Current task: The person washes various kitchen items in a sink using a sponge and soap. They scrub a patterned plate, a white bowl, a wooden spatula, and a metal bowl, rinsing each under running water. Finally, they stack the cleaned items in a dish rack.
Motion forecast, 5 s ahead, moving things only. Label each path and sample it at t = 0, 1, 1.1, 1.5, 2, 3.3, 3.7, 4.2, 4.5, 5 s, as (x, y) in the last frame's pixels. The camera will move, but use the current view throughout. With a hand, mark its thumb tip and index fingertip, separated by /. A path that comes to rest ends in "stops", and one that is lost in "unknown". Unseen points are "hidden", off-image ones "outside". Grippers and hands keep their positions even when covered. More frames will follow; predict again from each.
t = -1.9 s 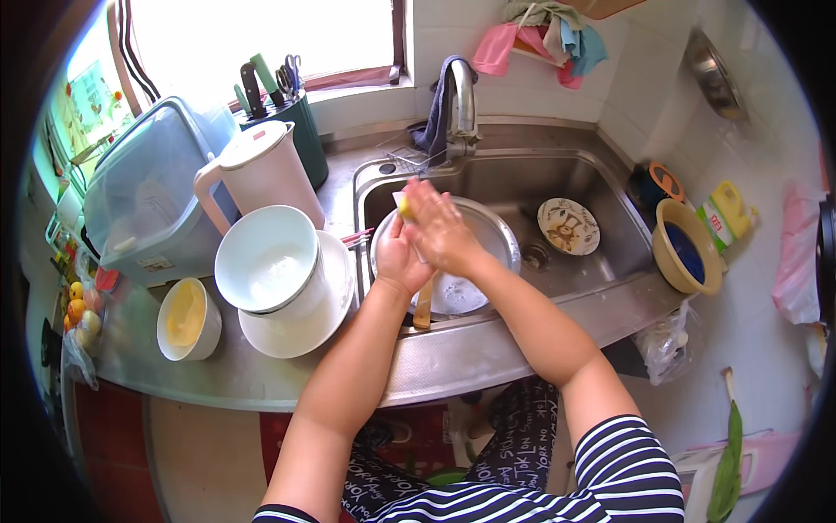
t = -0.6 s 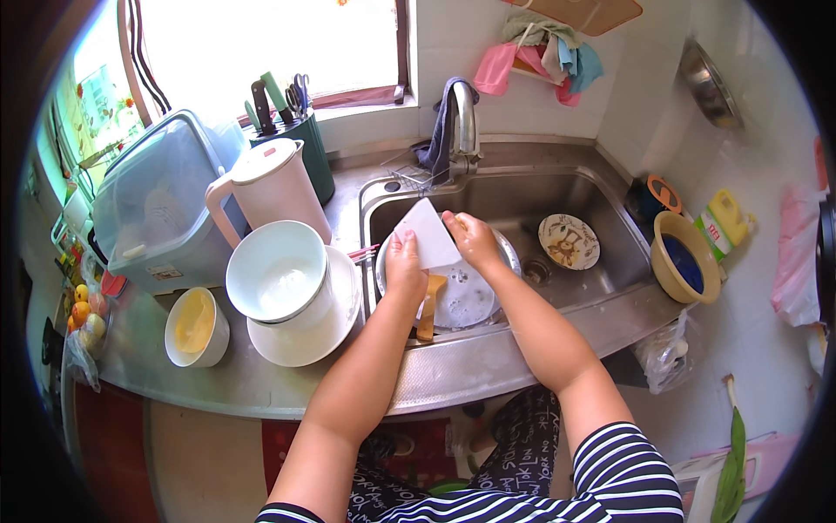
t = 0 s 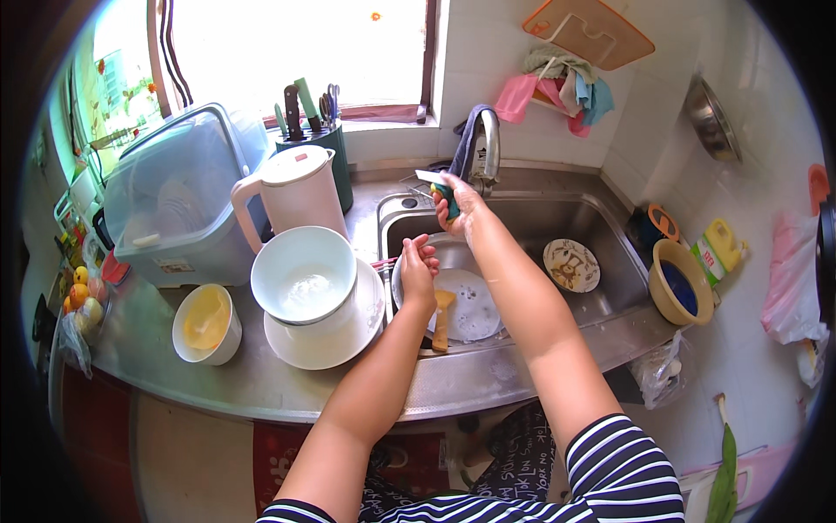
yellow and green sponge: (444, 197) (540, 227) (548, 230) (576, 240) (493, 296) (479, 254) (452, 266) (475, 275) (457, 245) (458, 281)
white bowl with deer pattern: (571, 265) (570, 264) (571, 264) (564, 251) (488, 256) (467, 252) (487, 262) (470, 257) (486, 265) (467, 254)
flat white plastic scraper: (432, 177) (456, 268) (456, 268) (456, 268) hidden hidden hidden hidden hidden hidden
left hand: (405, 238)/(426, 237) (431, 259)/(435, 258) (429, 260)/(434, 259) (444, 256)/(445, 259) (457, 272)/(454, 257) (442, 265)/(442, 257) (441, 249)/(463, 259) (438, 253)/(443, 257) (446, 252)/(455, 256) (432, 248)/(436, 253)
right hand: (441, 172)/(437, 190) (558, 299)/(562, 284) (560, 291)/(561, 280) (564, 246)/(570, 242) (496, 307)/(497, 290) (486, 260)/(487, 254) (459, 279)/(453, 265) (478, 285)/(481, 277) (464, 261)/(461, 245) (459, 297)/(454, 280)

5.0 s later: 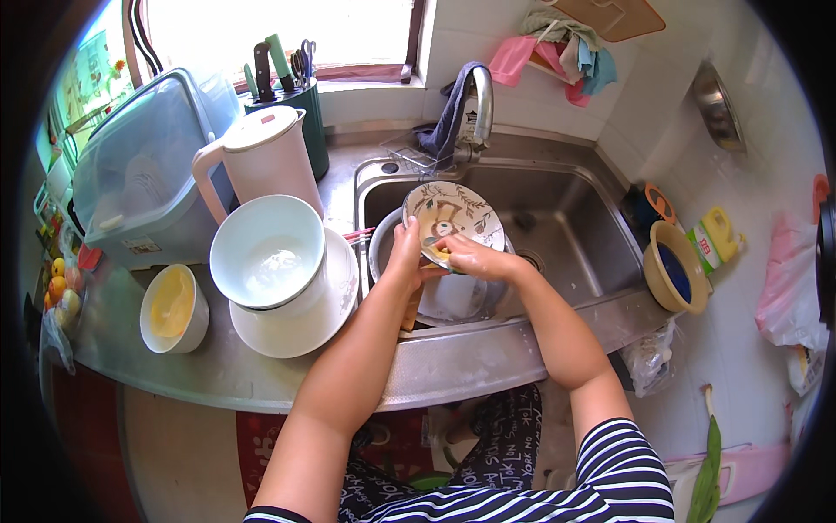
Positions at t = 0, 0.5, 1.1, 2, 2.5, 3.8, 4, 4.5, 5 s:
yellow and green sponge: (441, 252) (460, 252) (443, 252) (456, 256) (479, 245) (494, 241) (528, 208) (552, 194) (447, 273)
white bowl with deer pattern: (452, 225) (439, 224) (430, 218) (435, 224) (438, 217) (454, 226) (463, 222) (495, 217) (443, 209)
left hand: (413, 217)/(418, 221) (408, 215)/(423, 223) (420, 241)/(425, 233) (423, 246)/(432, 240) (422, 240)/(432, 237) (439, 255)/(422, 216) (449, 252)/(432, 213) (454, 247)/(461, 193) (414, 237)/(416, 189)
right hand: (442, 270)/(437, 252) (467, 268)/(452, 251) (448, 265)/(438, 246) (460, 273)/(448, 255) (475, 257)/(462, 241) (504, 250)/(486, 235) (530, 217)/(528, 206) (543, 196)/(551, 189) (453, 286)/(454, 269)

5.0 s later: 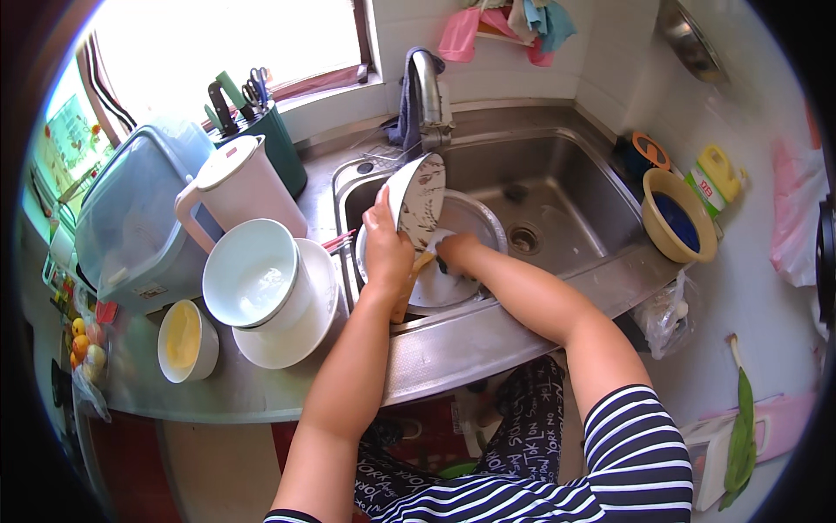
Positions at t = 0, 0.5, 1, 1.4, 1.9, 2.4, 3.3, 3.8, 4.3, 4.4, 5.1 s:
yellow and green sponge: (443, 261) (442, 284) (451, 262) (429, 218) (432, 168) (418, 179) (445, 184) (405, 236) (396, 241) (403, 232) (443, 210)
white bowl with deer pattern: (417, 201) (412, 206) (410, 200) (423, 201) (441, 204) (446, 208) (430, 199) (403, 186) (395, 183) (386, 183) (406, 180)
left hand: (394, 234)/(385, 188) (391, 232)/(370, 192) (387, 223)/(366, 198) (389, 211)/(382, 199) (392, 205)/(407, 203) (391, 205)/(412, 204) (394, 205)/(386, 194) (363, 208)/(359, 198) (359, 208)/(355, 201) (354, 206)/(358, 197) (396, 223)/(382, 204)
right hand: (450, 273)/(449, 257) (457, 298)/(453, 280) (462, 260)/(447, 253) (436, 235)/(438, 218) (448, 187)/(442, 177) (432, 197)/(428, 180) (456, 199)/(453, 189) (415, 253)/(404, 225) (407, 261)/(387, 232) (414, 245)/(395, 223) (450, 211)/(430, 197)

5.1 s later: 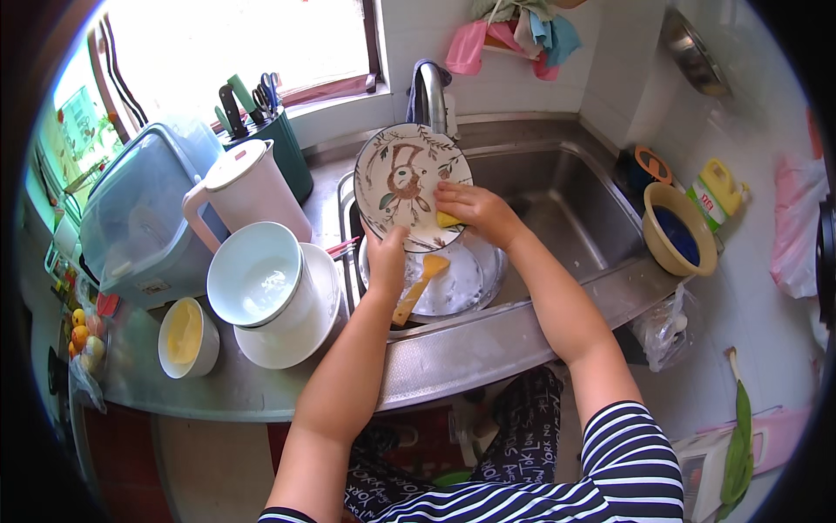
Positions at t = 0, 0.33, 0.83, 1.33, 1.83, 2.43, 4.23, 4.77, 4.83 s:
yellow and green sponge: (448, 217) (441, 219) (437, 221) (431, 225) (489, 179) hidden hidden (425, 225) (417, 228)
white bowl with deer pattern: (413, 187) (406, 189) (400, 189) (401, 186) (421, 200) (448, 210) (415, 221) (420, 225) (422, 227)
left hand: (402, 229)/(388, 209) (398, 232)/(383, 211) (391, 231)/(378, 213) (391, 224)/(383, 208) (405, 239)/(404, 223) (413, 246)/(408, 209) (365, 213)/(385, 203) (378, 209)/(398, 208) (382, 210)/(403, 208)
right hand: (456, 219)/(436, 204) (448, 217)/(431, 206) (447, 222)/(429, 209) (444, 225)/(427, 215) (484, 181)/(480, 167) (473, 187)/(472, 185) (463, 301)/(456, 289) (437, 242)/(429, 224) (428, 236)/(421, 215)

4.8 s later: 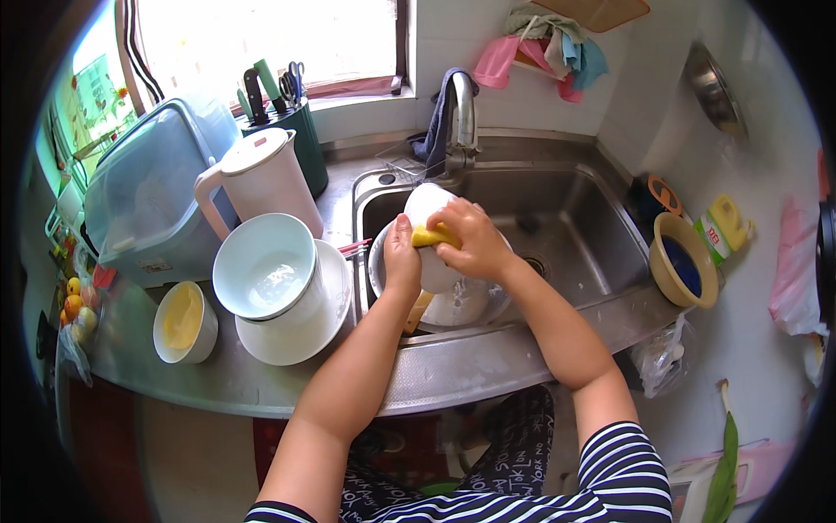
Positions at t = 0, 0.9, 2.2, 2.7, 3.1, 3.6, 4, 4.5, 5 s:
yellow and green sponge: (432, 237) hidden (495, 226) (459, 195) (439, 210) (454, 275) (460, 307) (452, 301) (496, 192)
left hand: (398, 215)/(418, 216) (376, 226)/(407, 214) (363, 221)/(388, 214) (385, 216)/(408, 216) (374, 216)/(399, 213) (370, 214)/(407, 204) (365, 214)/(402, 203) (364, 216)/(399, 205) (368, 217)/(394, 213)
right hand: (443, 246)/(439, 224) (440, 261)/(436, 260) (490, 226)/(489, 218) (454, 202)/(460, 197) (444, 214)/(447, 206) (447, 271)/(446, 255) (445, 293)/(440, 281) (460, 292)/(451, 280) (513, 197)/(506, 182)

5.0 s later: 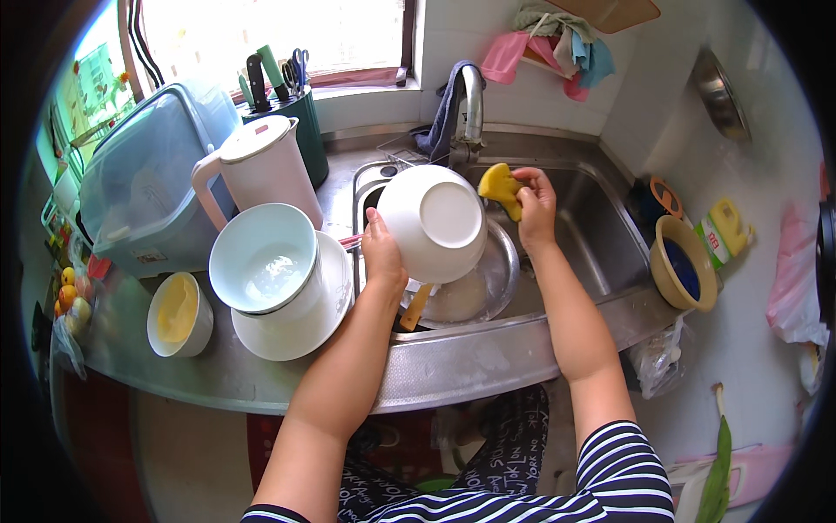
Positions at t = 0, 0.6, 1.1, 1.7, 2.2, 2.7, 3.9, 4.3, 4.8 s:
white bowl with deer pattern: (431, 224) (459, 243) (456, 231) (448, 225) (461, 220) (456, 222) (451, 226) (453, 235) (458, 238)
left hand: (370, 209)/(396, 206) (407, 208)/(428, 222) (388, 211)/(421, 206) (377, 214)/(409, 204) (439, 213)/(409, 210) (396, 207)/(405, 214) (429, 211)/(397, 198) (411, 204)/(402, 211) (397, 206)/(418, 218)
right hand: (517, 193)/(511, 179) (469, 186)/(474, 187) (488, 197)/(477, 196) (501, 182)/(482, 191) (510, 179)/(487, 183) (505, 181)/(481, 185) (486, 192)/(468, 198) (490, 188)/(468, 197) (505, 177)/(503, 182)

